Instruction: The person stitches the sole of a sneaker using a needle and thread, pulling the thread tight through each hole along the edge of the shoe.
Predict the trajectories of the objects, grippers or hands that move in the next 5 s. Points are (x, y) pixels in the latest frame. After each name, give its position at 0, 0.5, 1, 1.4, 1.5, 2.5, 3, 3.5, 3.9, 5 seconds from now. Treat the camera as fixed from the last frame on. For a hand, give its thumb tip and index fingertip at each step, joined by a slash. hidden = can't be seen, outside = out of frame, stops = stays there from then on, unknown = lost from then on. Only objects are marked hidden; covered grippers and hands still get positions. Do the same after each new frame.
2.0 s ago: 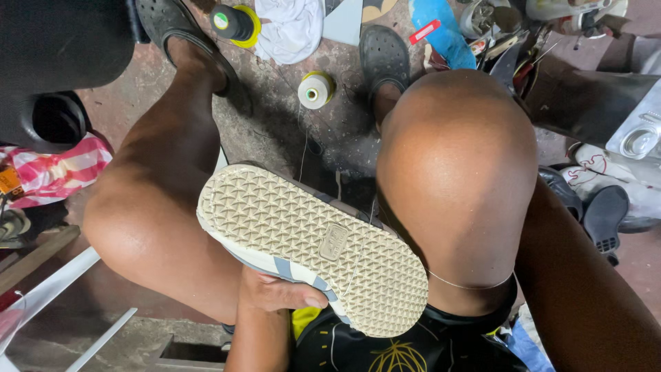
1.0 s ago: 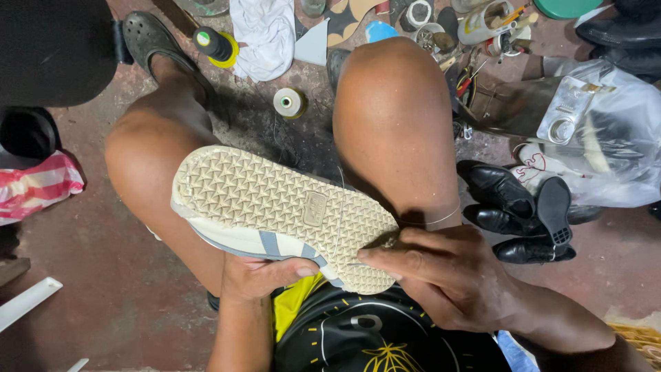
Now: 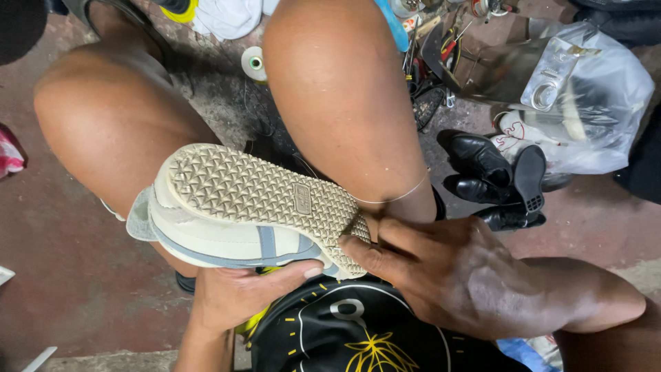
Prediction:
cream sneaker with blue-gray stripes: (258, 212) (257, 223) (258, 220) (255, 215) (256, 221) (314, 218) (294, 208) (300, 226) (303, 221) (288, 227)
wooden-handled stitching awl: (353, 227) hidden hidden hidden hidden (378, 211) (411, 199) (411, 199) (411, 199) hidden
white stitching thread: (393, 199) (393, 199) hidden hidden hidden (182, 205) (190, 211) (193, 204) (193, 215) (373, 178)
left hand: (313, 268)/(307, 239) (320, 275)/(307, 249) (316, 270)/(332, 253) (332, 272)/(316, 248) (322, 283)/(307, 254) (295, 259)/(293, 226) (284, 293)/(287, 274) (227, 232)/(210, 226) (305, 255)/(293, 242) (299, 279)/(306, 259)
right hand: (406, 285)/(355, 240) (396, 274)/(344, 235) (385, 263)/(336, 227) (371, 254)/(365, 240) (374, 254)/(365, 241) (404, 224)/(387, 216) (339, 298)/(311, 264) (335, 309)/(328, 313) (332, 305)/(329, 308) (348, 271)/(345, 243)

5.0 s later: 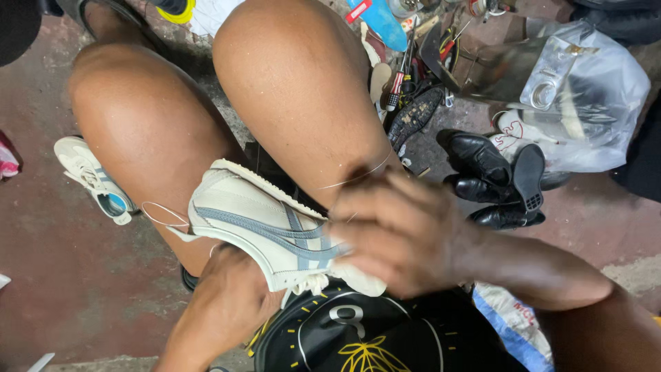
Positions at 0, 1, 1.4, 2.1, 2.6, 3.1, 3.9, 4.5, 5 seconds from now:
cream sneaker with blue-gray stripes: (274, 229) (273, 238) (277, 237) (291, 223) (276, 210) (264, 218) (265, 209) (258, 207) (268, 232)
wooden-handled stitching awl: hidden hidden hidden hidden (397, 243) (368, 229) (357, 244) (349, 256) (372, 241)
white stitching thread: (356, 178) (358, 176) (347, 182) (371, 209) (355, 179) (356, 171) (362, 193) (369, 205) (355, 229)
left hand: (287, 280)/(294, 261) (282, 272)/(277, 249) (287, 278)/(285, 251) (321, 272)/(310, 260) (317, 273)/(319, 257) (274, 268)/(280, 236) (360, 288)/(335, 180) (352, 276)/(332, 191) (234, 267)/(231, 255)
right hand: (335, 273)/(331, 244) (375, 256)/(352, 241) (361, 248)/(377, 227) (403, 229)/(443, 212) (379, 255)/(364, 228) (362, 246)/(362, 241) (498, 76)/(497, 74) (375, 243)/(353, 215) (337, 296)/(327, 218)

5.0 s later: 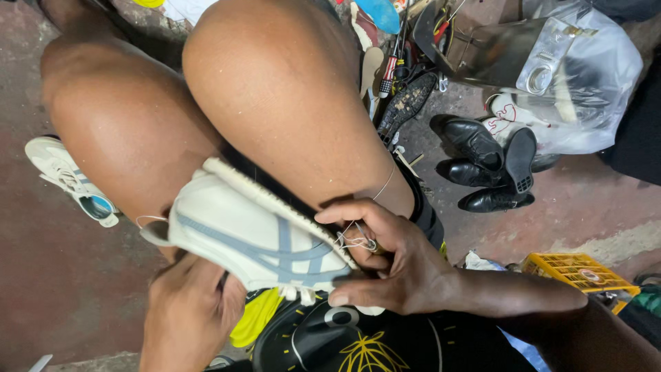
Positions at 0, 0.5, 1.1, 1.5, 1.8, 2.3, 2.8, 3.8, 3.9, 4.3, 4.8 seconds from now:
cream sneaker with blue-gray stripes: (263, 236) (262, 243) (267, 243) (276, 238) (272, 235) (276, 239) (276, 261) (251, 253) (249, 254) (246, 257) (241, 253)
wooden-handled stitching awl: (372, 246) (360, 248) (364, 245) (363, 243) (362, 241) (421, 215) (379, 204) (460, 168) (434, 189) (335, 270) (329, 271)
white stitching thread: (354, 238) (151, 255) (347, 242) (355, 238) (346, 241) (371, 228) (387, 170) (377, 198) (366, 189) (352, 194) (352, 194)
left hand: (230, 272)/(225, 259) (125, 249)/(114, 289) (246, 282)/(256, 256) (275, 273)/(276, 250) (271, 269)/(275, 257) (261, 290)/(268, 259) (288, 301)/(283, 274) (268, 308)/(256, 260) (267, 312)/(251, 251) (264, 312)/(248, 242) (270, 306)/(253, 248)
right hand: (337, 301)/(324, 220) (328, 291)/(314, 227) (335, 292)/(312, 224) (379, 298)/(356, 184) (364, 293)/(334, 209) (385, 229)/(392, 237) (369, 227)/(375, 249) (471, 136)/(434, 137) (459, 130)/(432, 122) (371, 293)/(335, 282) (371, 309)/(320, 285)

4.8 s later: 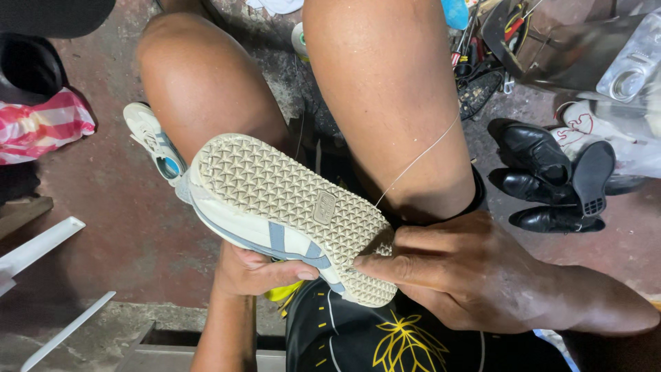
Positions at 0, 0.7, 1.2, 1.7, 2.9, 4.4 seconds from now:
cream sneaker with blue-gray stripes: (289, 220) (285, 205) (292, 200) (300, 197) (300, 185) (314, 195)
wooden-handled stitching awl: (376, 244) (379, 226) (382, 223) (384, 220) (449, 188) (449, 188)
white stitching thread: (415, 162) (415, 162) (415, 162) (415, 162) (230, 216) (416, 172)
left hand: (309, 275)/(301, 217) (321, 260)/(318, 233) (352, 269)/(334, 232) (349, 266)/(360, 253) (171, 200)/(170, 190) (313, 234)/(312, 230)
right hand: (409, 293)/(363, 259) (422, 277)/(373, 243) (423, 273)/(381, 233) (408, 272)/(380, 235) (337, 271)/(312, 242) (347, 305)/(349, 289)

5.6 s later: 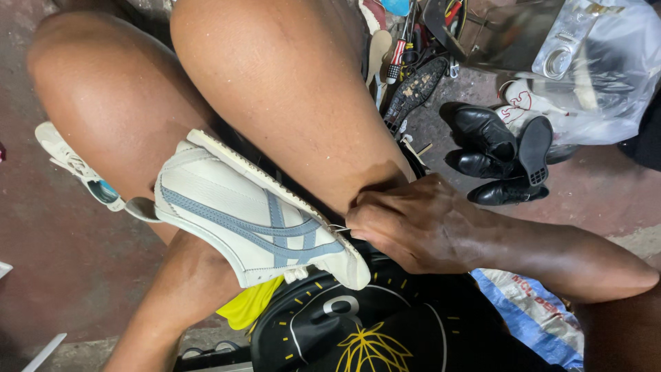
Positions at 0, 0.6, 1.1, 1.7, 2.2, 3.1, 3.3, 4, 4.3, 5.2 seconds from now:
cream sneaker with blue-gray stripes: (253, 215) (261, 214) (272, 209) (243, 193) (227, 192) (220, 199) (212, 191) (211, 192) (222, 184) (242, 211)
wooden-handled stitching awl: (341, 228) hidden hidden (390, 200) (360, 247) (406, 219) (322, 232) (333, 245) (338, 251) (355, 238)
white stitching thread: (337, 227) (342, 227) (371, 207) (378, 210) (326, 228) (338, 255) (342, 260) (347, 200) (352, 213) (121, 245)
left hand: (278, 261)/(273, 231) (279, 263)/(277, 229) (246, 247)/(239, 242) (336, 264)/(344, 227) (306, 256)/(306, 243) (335, 269)/(328, 174) (347, 271)/(318, 163) (349, 263)/(300, 150) (347, 264)/(322, 166) (73, 243)/(60, 267)
right hand: (369, 239)/(358, 223) (360, 241)/(357, 219) (397, 203)/(440, 195) (391, 230)/(406, 209) (390, 273)/(407, 251) (369, 247)/(363, 243) (340, 236)/(338, 226) (398, 225)/(377, 190) (363, 240)/(337, 207) (315, 274)/(310, 216)

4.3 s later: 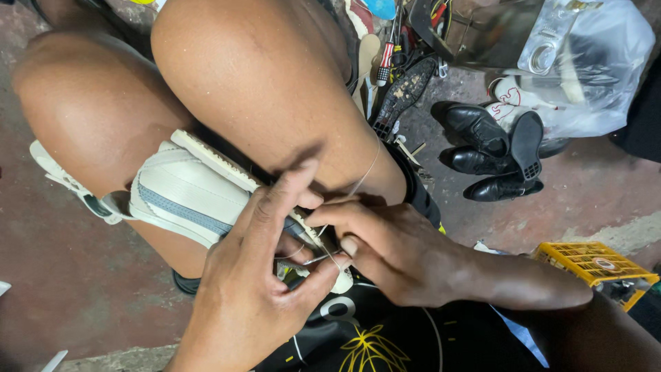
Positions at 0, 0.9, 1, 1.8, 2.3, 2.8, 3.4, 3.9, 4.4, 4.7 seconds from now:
cream sneaker with blue-gray stripes: (207, 196) (231, 220) (231, 221) (240, 229) (243, 228) (245, 235) (258, 242) (251, 227) (249, 245) (249, 252)
wooden-handled stitching awl: (325, 256) (346, 242) (345, 246) (361, 243) (339, 234) (403, 175) (374, 187) (369, 190) (457, 170) (415, 184)
white stitching thread: (336, 219) (120, 258) (130, 254) (343, 222) (337, 237) (356, 216) (347, 234) (377, 156) (343, 202) (319, 223)
left hand: (336, 269)/(305, 174) (68, 259)/(56, 284) (47, 254)/(39, 267) (252, 268)/(254, 245) (260, 270)/(257, 246) (257, 286)/(251, 257) (270, 285)/(268, 254) (293, 298)/(281, 240) (240, 296)/(220, 234) (220, 301)/(198, 222)
right hand: (351, 244)/(323, 213) (307, 279)/(300, 222) (308, 280)/(301, 221) (334, 278)/(318, 201) (343, 275)/(325, 213) (383, 206)/(390, 221) (347, 211)/(374, 230) (360, 206)/(369, 229) (476, 145)/(427, 148) (408, 182)/(379, 164)

